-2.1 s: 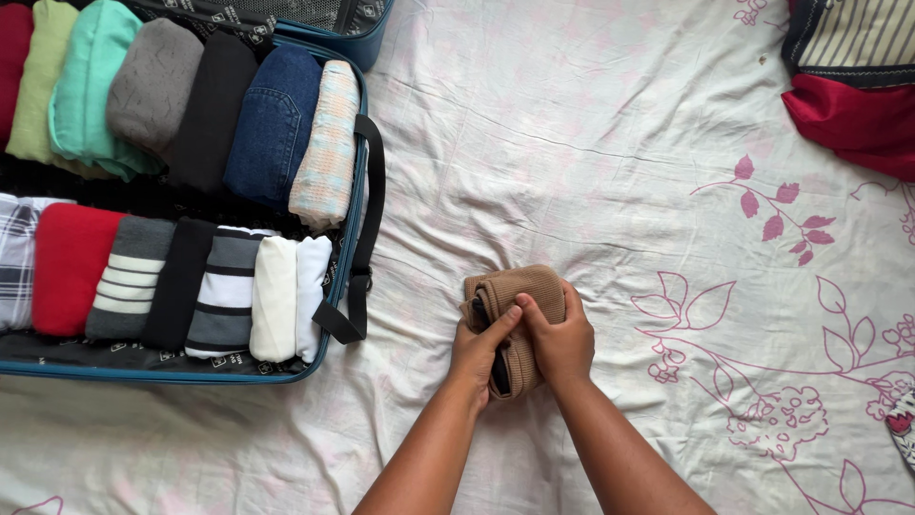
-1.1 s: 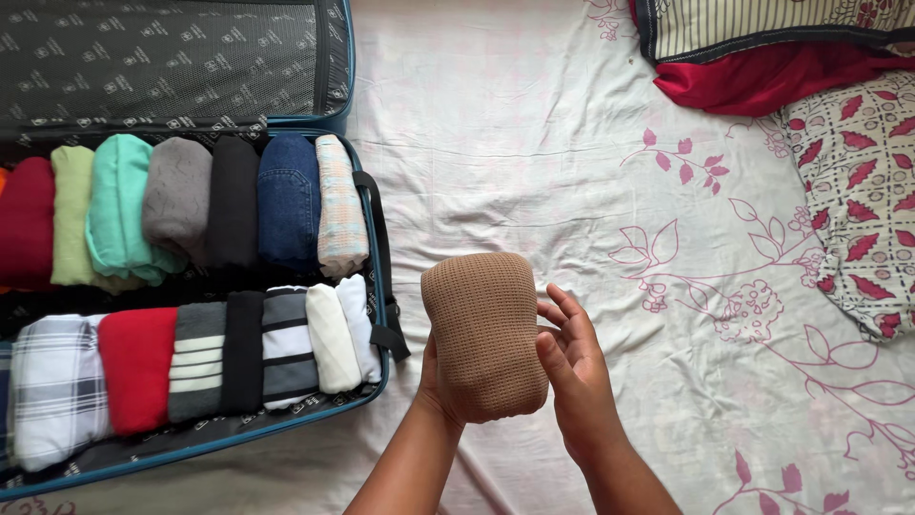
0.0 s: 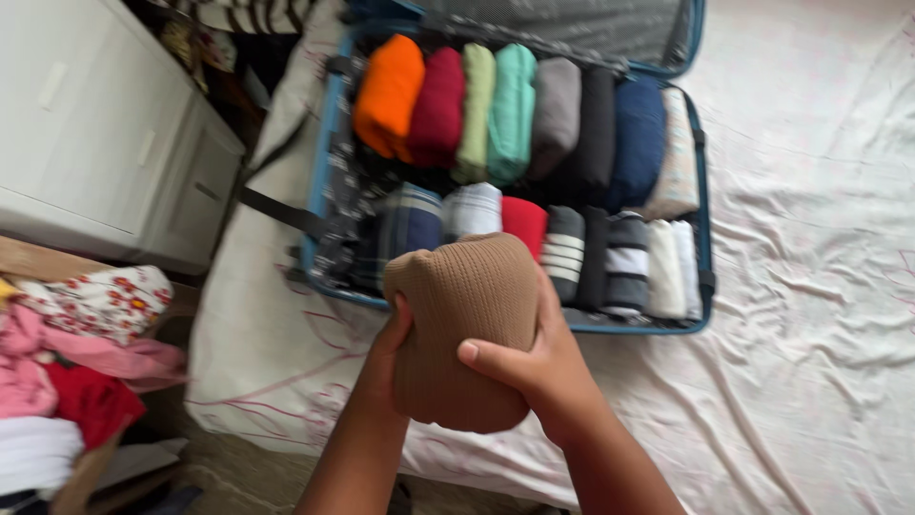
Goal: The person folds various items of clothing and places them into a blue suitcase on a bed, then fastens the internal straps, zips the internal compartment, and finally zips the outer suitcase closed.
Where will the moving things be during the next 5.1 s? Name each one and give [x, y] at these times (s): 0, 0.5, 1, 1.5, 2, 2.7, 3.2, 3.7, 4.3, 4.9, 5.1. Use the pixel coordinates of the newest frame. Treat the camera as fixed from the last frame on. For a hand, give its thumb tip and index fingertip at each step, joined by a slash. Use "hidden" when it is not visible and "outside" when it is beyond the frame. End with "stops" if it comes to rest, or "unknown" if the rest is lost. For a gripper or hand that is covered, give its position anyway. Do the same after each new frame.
folded brown knit garment: [462, 329] [358, 260] [410, 250] [413, 252] [417, 258] [419, 247] [399, 248] [402, 246] [405, 241] [366, 244] [366, 244]
left hand: [398, 297]/[456, 291] [298, 209]/[340, 221] [386, 193]/[391, 199] [379, 217]/[410, 234] [382, 224]/[405, 246] [399, 235]/[385, 228] [391, 252]/[368, 249] [407, 230]/[375, 216] [407, 230]/[373, 211] [455, 222]/[445, 186] [451, 228]/[443, 202]
right hand: [472, 351]/[505, 257] [382, 242]/[377, 234] [451, 221]/[422, 233] [427, 215]/[419, 226] [420, 238]/[424, 237] [408, 249]/[428, 231] [382, 257]/[448, 225] [368, 277]/[447, 244] [373, 282]/[445, 237] [445, 242]/[464, 210] [444, 245]/[464, 214]

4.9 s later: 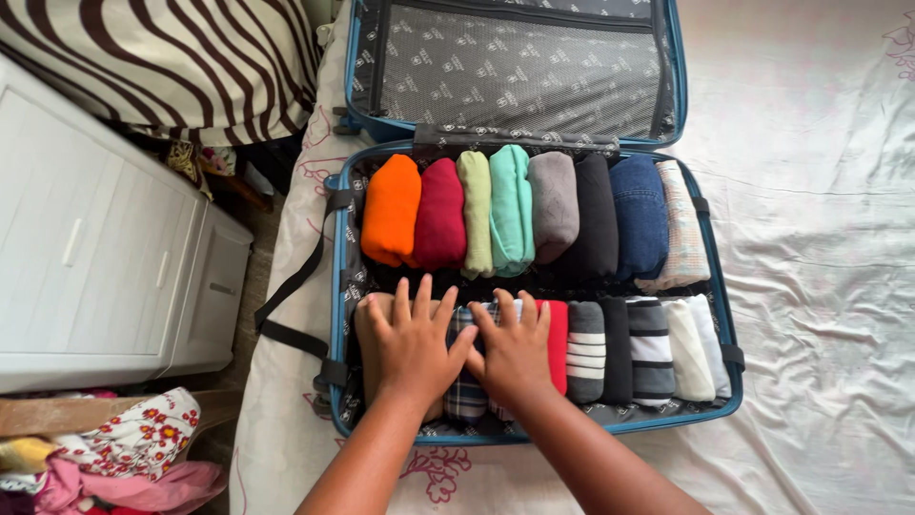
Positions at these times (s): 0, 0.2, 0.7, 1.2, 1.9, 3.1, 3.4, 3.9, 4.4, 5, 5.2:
folded brown knit garment: [375, 351] [375, 351] [375, 351] [375, 351] [407, 373] [378, 345] stops
left hand: [471, 326]/[452, 286] [466, 327]/[451, 297] [470, 329]/[446, 310] [462, 327]/[443, 308] [451, 331]/[420, 311] [447, 249]/[404, 194] [438, 306]/[403, 261] [519, 276]/[524, 199] [518, 257]/[517, 190] [521, 282]/[512, 212] [497, 311]/[474, 257]
right hand: [462, 344]/[475, 302] [462, 345]/[475, 305] [478, 326]/[489, 298] [476, 330]/[477, 300] [473, 329]/[474, 303] [469, 328]/[470, 300] [470, 326]/[475, 287] [522, 214]/[530, 170] [527, 227]/[526, 188] [526, 237]/[530, 195] [512, 296]/[518, 252]

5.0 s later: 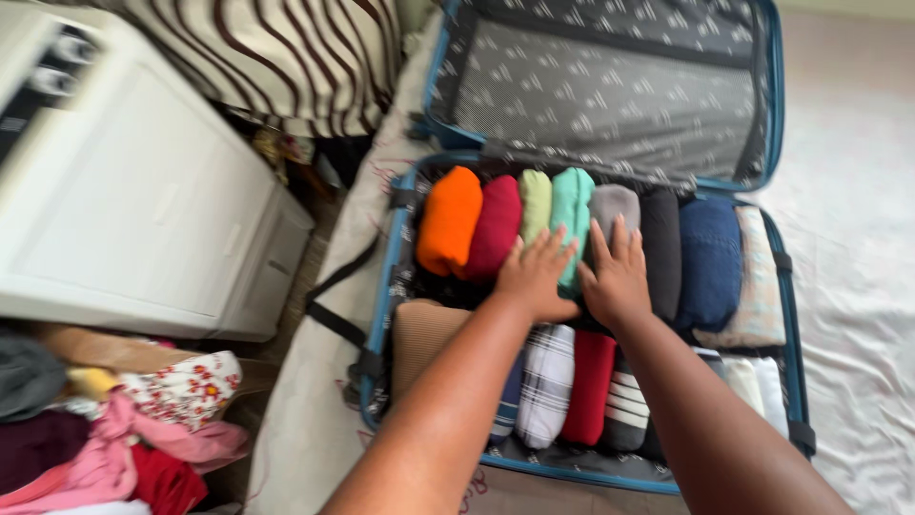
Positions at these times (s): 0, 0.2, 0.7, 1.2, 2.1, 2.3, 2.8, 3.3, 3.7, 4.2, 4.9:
dark gray drawstring pants: [26, 372] [26, 372] [26, 372] [26, 372] [26, 372] [26, 372] outside outside outside [34, 376] [501, 357]
left hand: [574, 309]/[576, 238] [546, 333]/[532, 276] [379, 508]/[348, 421] outside outside outside [3, 402]/outside outside unknown
right hand: [587, 265]/[598, 225] [562, 322]/[576, 280] [520, 483]/[556, 402] outside/[634, 458] [165, 393]/[164, 314] [80, 412]/[78, 354] outside outside unknown

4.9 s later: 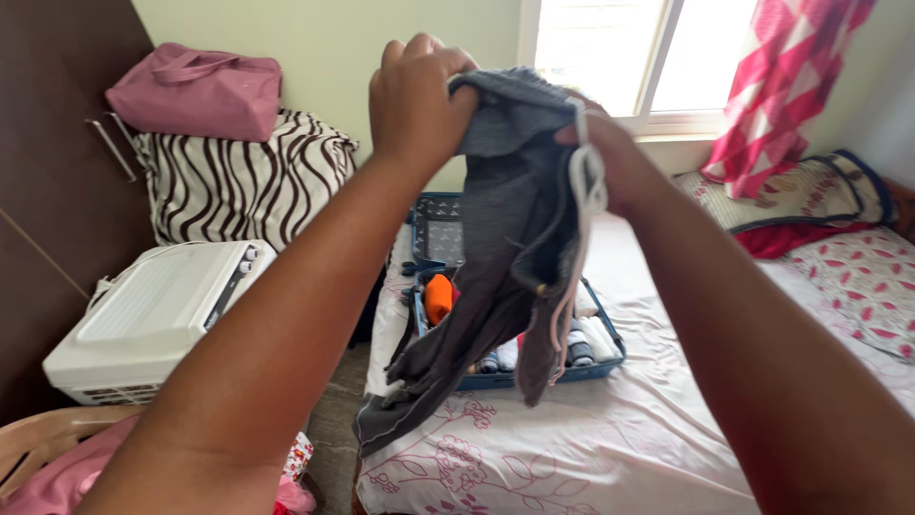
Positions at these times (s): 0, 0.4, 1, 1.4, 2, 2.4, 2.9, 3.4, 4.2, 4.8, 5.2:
dark gray drawstring pants: [500, 236] [647, 345] [846, 337] [842, 265] [831, 227] [865, 198] outside outside [819, 304] [788, 267] [775, 249]
left hand: [477, 86]/[473, 73] [644, 185]/[639, 192] [883, 223]/[891, 213] [814, 203]/[847, 196] [903, 136]/[900, 133] outside outside/[883, 231] outside [775, 224]/[776, 237] [774, 188]/[759, 181] [698, 150]/[693, 145]
right hand: [565, 136]/[538, 99] [725, 291]/[681, 243] [867, 266]/[832, 271] [880, 208]/[853, 212] [797, 222]/[777, 224] [803, 204]/[782, 205] [819, 205]/[797, 203] [811, 213]/[788, 211] [805, 255]/[784, 251] [811, 324]/[799, 302] [896, 227]/[895, 219]

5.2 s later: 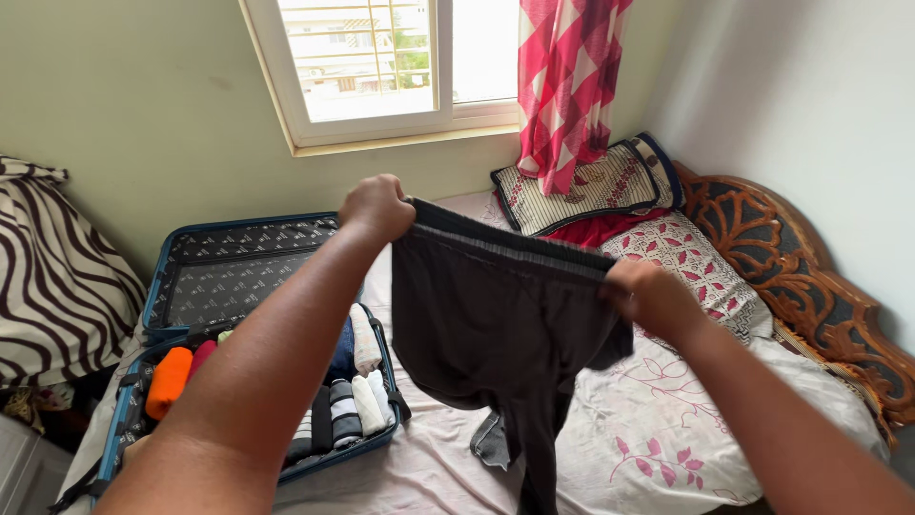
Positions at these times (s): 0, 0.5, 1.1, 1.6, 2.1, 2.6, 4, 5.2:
dark gray drawstring pants: [500, 322] [508, 343] [643, 330] [747, 296] [712, 325] [712, 325] hidden hidden
left hand: [400, 209]/[400, 199] [463, 210]/[463, 200] [541, 256]/[540, 245] [471, 268]/[450, 243] [397, 311]/[359, 263] [220, 401]/[161, 356] [115, 498]/[70, 456] [226, 429]/[208, 399]
right hand: [603, 294]/[604, 283] [585, 277]/[598, 269] [733, 219]/[737, 210] [794, 256]/[780, 232] [557, 301]/[566, 256] [428, 346]/[452, 280] [336, 391]/[360, 338] [231, 445]/[242, 404]

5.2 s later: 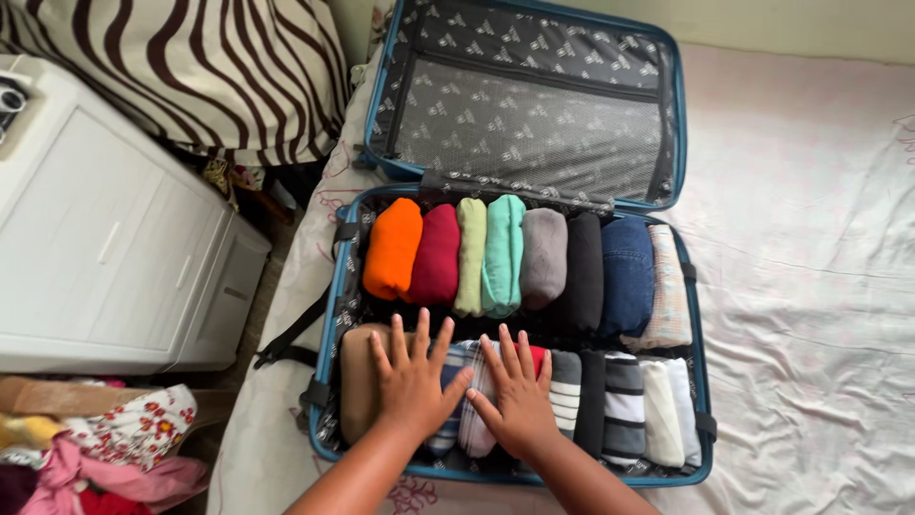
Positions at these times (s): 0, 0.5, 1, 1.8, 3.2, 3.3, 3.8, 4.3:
left hand: [471, 373]/[450, 318] [514, 265]/[514, 227] [511, 265]/[509, 225] [508, 138]/[506, 110] [517, 60]/[510, 32] [506, 61]/[497, 33] [430, 76]/[411, 44] [434, 133]/[414, 98]
right hand: [471, 391]/[489, 336] [522, 269]/[525, 233] [521, 267]/[525, 230] [515, 152]/[526, 121] [534, 69]/[552, 39] [551, 71]/[570, 43] [614, 102]/[643, 80] [608, 164]/[635, 133]

